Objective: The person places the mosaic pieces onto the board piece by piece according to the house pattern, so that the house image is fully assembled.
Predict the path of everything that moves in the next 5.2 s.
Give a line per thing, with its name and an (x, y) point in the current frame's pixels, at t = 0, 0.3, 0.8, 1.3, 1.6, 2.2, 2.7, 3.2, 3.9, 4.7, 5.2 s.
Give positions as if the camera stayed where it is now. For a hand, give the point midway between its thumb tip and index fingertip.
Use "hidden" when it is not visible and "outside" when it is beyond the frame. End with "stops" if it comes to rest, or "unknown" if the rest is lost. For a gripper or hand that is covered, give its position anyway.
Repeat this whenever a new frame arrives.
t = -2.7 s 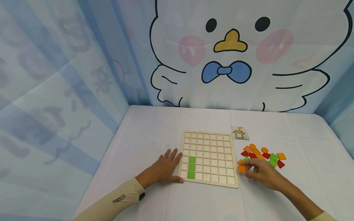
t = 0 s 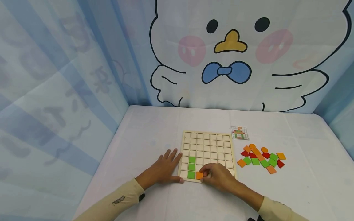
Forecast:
orange square tile: (242, 163) (242, 163) (242, 163) (242, 163) (242, 163) (242, 163) (242, 163) (241, 163) (241, 162) (241, 162) (234, 162)
right hand: (201, 176) (200, 176) (200, 176) (200, 177) (201, 177) (219, 170) (238, 162) (239, 162) (239, 162) (237, 161) (234, 162)

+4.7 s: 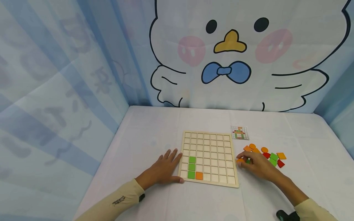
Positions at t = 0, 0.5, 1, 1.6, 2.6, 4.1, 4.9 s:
orange square tile: (241, 161) (234, 162) (227, 165) (217, 170) (208, 176) stops
right hand: (237, 161) (234, 162) (228, 165) (218, 170) (208, 176) stops

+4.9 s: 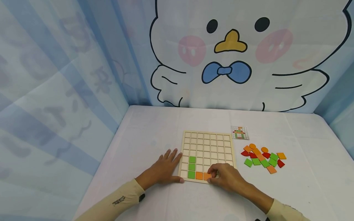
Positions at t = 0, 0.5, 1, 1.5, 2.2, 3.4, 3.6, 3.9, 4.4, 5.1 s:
green square tile: (249, 163) (249, 163) (249, 163) (249, 163) (249, 162) (246, 159) (245, 158) (242, 160) (236, 162) (226, 168)
right hand: (209, 177) (210, 177) (221, 169) (239, 162) (248, 162) (244, 158) (242, 159) (240, 160) (235, 162) (226, 168)

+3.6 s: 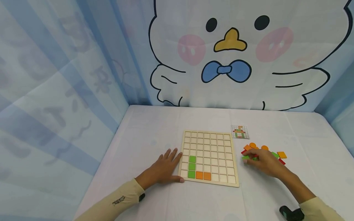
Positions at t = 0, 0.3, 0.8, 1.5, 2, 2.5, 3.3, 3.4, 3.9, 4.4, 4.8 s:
green square tile: (246, 158) (242, 159) (236, 161) (226, 168) (217, 174) (215, 176) stops
right hand: (242, 158) (240, 159) (235, 162) (226, 168) (219, 174) (217, 177) (216, 177) (216, 177) (216, 177) (222, 172) (240, 163)

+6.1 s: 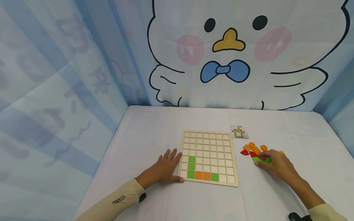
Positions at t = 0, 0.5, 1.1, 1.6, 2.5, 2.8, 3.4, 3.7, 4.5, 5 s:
green square tile: (256, 160) (257, 159) (256, 159) (254, 159) (244, 161) (238, 162) (225, 167) (220, 168) (214, 169) (215, 169)
right hand: (257, 160) (257, 160) (257, 160) (255, 160) (243, 161) (238, 162) (226, 167) (222, 168) (216, 169) (216, 168)

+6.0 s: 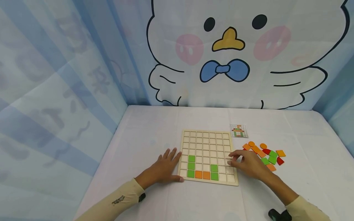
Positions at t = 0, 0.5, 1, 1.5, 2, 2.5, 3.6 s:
green square tile: (265, 161) (265, 161) (264, 160) (265, 160) (264, 160) (262, 160) (238, 161)
right hand: (229, 159) (256, 158) (263, 161) (264, 160) (263, 160) (261, 159) (237, 160)

